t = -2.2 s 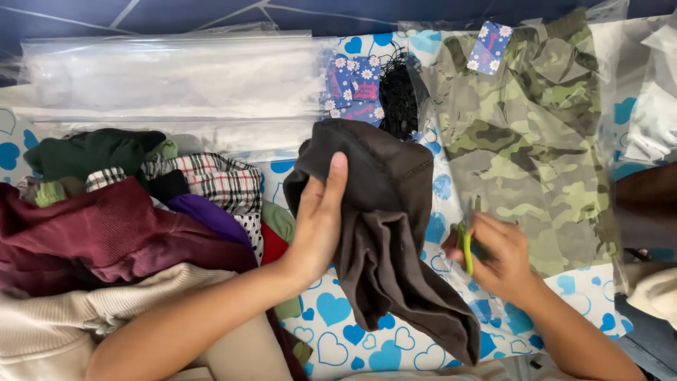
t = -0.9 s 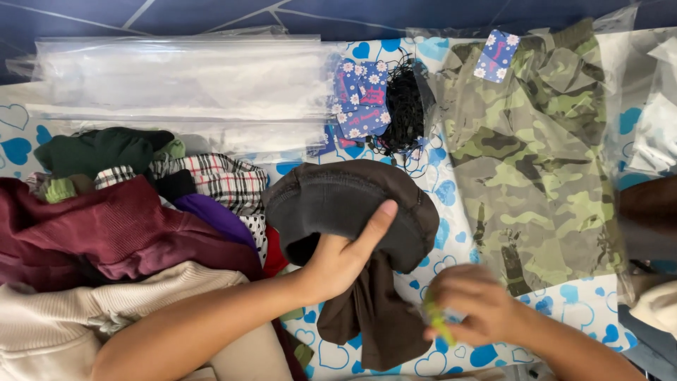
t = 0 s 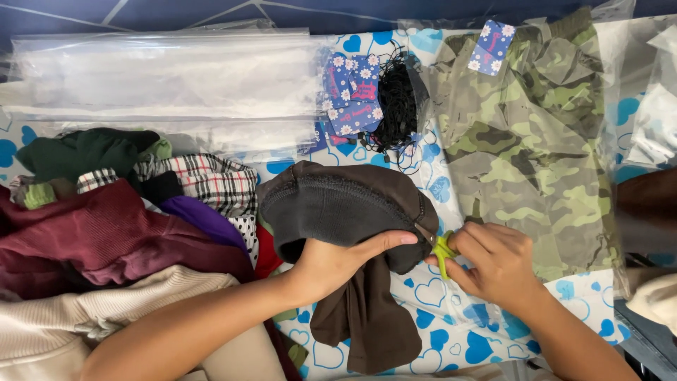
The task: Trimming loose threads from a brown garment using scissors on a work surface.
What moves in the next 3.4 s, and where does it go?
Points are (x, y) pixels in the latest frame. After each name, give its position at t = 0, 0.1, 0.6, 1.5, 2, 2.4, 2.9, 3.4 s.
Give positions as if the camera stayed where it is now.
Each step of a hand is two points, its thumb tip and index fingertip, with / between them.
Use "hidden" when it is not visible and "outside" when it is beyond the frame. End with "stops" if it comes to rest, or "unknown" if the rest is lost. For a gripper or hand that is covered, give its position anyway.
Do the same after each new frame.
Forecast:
left hand: (410, 239)/(397, 206) (414, 239)/(400, 206) (411, 241)/(402, 220) (409, 235)/(407, 238) (412, 251)/(400, 257) (416, 249)/(371, 259) (411, 244)/(384, 269) (413, 248)/(383, 266)
right hand: (437, 254)/(452, 253) (429, 262)/(451, 256) (427, 264)/(452, 263) (429, 259)/(453, 253) (427, 262)/(450, 258) (438, 261)/(454, 252) (426, 265)/(455, 255) (428, 265)/(458, 254)

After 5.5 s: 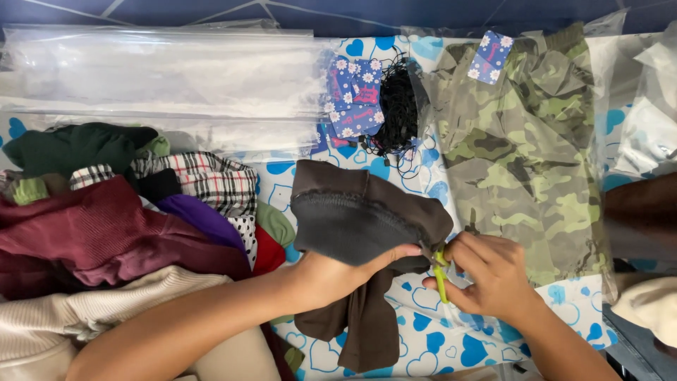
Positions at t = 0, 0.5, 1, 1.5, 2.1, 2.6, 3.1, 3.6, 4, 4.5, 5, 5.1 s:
scissors with lime green handles: (438, 266) (442, 262) (439, 261) (441, 262) (442, 271) (443, 275) (445, 276) (444, 260) (449, 254) (440, 265) (433, 258) (435, 258)
left hand: (413, 256)/(415, 227) (408, 247)/(396, 253) (410, 253)/(406, 247) (412, 259)/(418, 242) (411, 264)/(423, 250) (412, 267)/(422, 237) (415, 256)/(424, 225) (414, 266)/(408, 257) (385, 203)/(364, 229) (404, 246)/(399, 225) (398, 228)/(354, 240) (399, 231)/(356, 241)
right hand: (424, 281)/(454, 263) (427, 274)/(459, 261) (427, 272)/(457, 261) (429, 274)/(461, 268) (430, 286)/(460, 275) (432, 295)/(461, 283) (447, 282)/(468, 283) (436, 272)/(464, 275) (442, 272)/(469, 259) (429, 277)/(460, 266) (421, 277)/(449, 257) (422, 275)/(449, 257)

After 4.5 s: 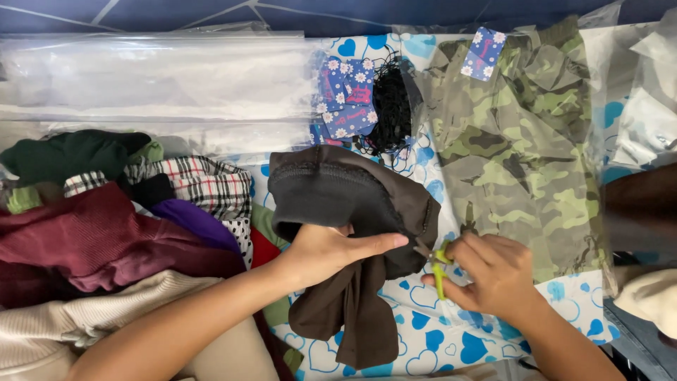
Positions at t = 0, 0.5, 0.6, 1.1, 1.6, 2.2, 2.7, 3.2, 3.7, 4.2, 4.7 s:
left hand: (397, 244)/(393, 223) (391, 226)/(347, 239) (392, 228)/(349, 240) (399, 239)/(395, 218) (398, 244)/(398, 216) (400, 249)/(406, 221) (392, 253)/(405, 226) (397, 256)/(403, 223) (403, 252)/(404, 239) (401, 250)/(375, 267) (402, 257)/(394, 263)
right hand: (424, 274)/(456, 262) (417, 274)/(445, 254) (418, 272)/(445, 253) (420, 266)/(448, 258) (419, 273)/(448, 257) (422, 274)/(455, 260) stops

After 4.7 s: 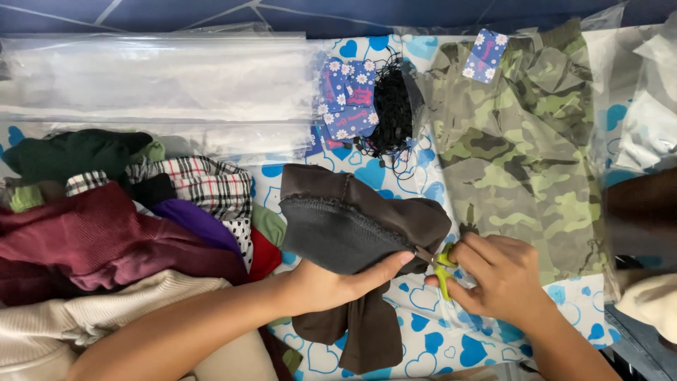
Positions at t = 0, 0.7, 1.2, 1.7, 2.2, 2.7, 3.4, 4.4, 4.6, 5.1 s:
left hand: (406, 261)/(397, 268) (407, 267)/(388, 280) (408, 269)/(380, 283) (407, 270)/(414, 264) (404, 270)/(401, 270) (402, 269)/(387, 279) (407, 271)/(400, 270) (373, 233)/(397, 226) (375, 237)/(395, 230) (408, 232)/(395, 232)
right hand: (433, 275)/(460, 265) (431, 282)/(457, 263) (435, 276)/(464, 267) (431, 284)/(454, 266) (429, 288)/(449, 266) (430, 291)/(458, 272) (442, 276)/(460, 274) (440, 279)/(458, 277) (445, 279)/(465, 280) (443, 290)/(467, 290)

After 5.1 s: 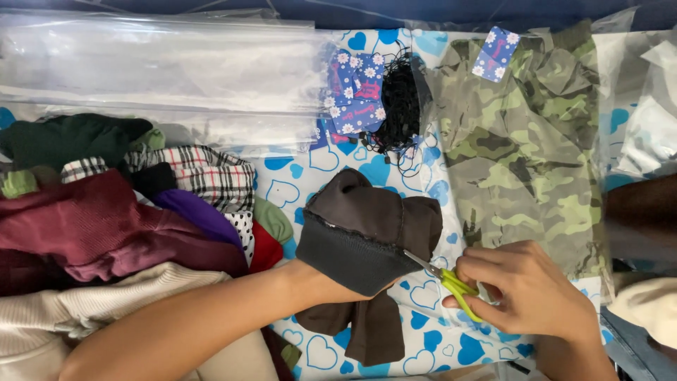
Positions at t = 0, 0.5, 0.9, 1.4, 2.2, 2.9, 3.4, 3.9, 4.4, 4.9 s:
brown garment with dark grey waistband: (366, 252) (372, 246) (370, 240) (370, 242) (367, 240) stops
scissors with lime green handles: (445, 277) (488, 217) (485, 227) (467, 235) (470, 257) (445, 248) (439, 254) (441, 257) (443, 257) (449, 259)
left hand: (422, 234)/(408, 234) (414, 236)/(388, 261) (404, 232)/(409, 210) (405, 234)/(407, 214) (402, 225)/(404, 209) (417, 245)/(414, 213) (409, 234)/(406, 225) (415, 237)/(368, 243) (414, 237)/(407, 239) (415, 238)/(414, 238)
right hand: (452, 293)/(475, 294) (472, 235)/(478, 240) (459, 253)/(473, 255) (455, 248)/(459, 250) (474, 261)/(463, 260) (435, 264)/(452, 257) (430, 276)/(456, 252) (430, 274)/(458, 258) (430, 269)/(462, 259) (434, 273)/(463, 256)

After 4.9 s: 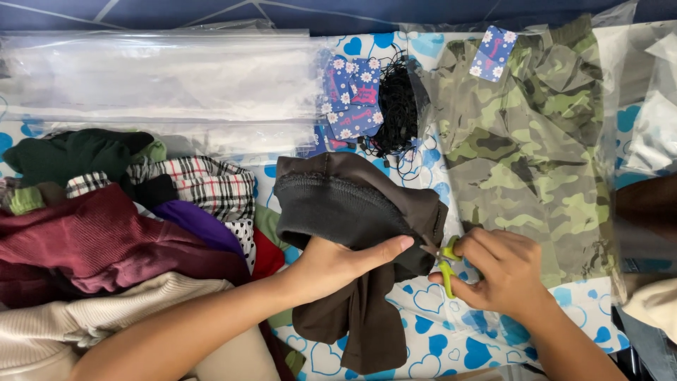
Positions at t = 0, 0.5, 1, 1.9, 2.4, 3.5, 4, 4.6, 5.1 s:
scissors with lime green handles: (445, 260) (447, 252) (433, 231) (447, 217) (444, 223) (432, 234) (434, 228) (435, 230) (455, 229)
left hand: (406, 241)/(406, 240) (403, 238)/(408, 231) (398, 224)/(389, 236) (398, 225)/(398, 227) (389, 213)/(385, 227) (375, 207)/(368, 172) (382, 213)/(376, 179) (383, 216)/(379, 183) (391, 225)/(386, 188)
right hand: (430, 275)/(460, 256) (432, 268)/(463, 253) (430, 248)/(444, 239) (452, 237)/(468, 207) (449, 243)/(455, 214) (441, 250)/(435, 227) (443, 243)/(451, 222) (441, 237)/(447, 221) (442, 243)/(453, 219)

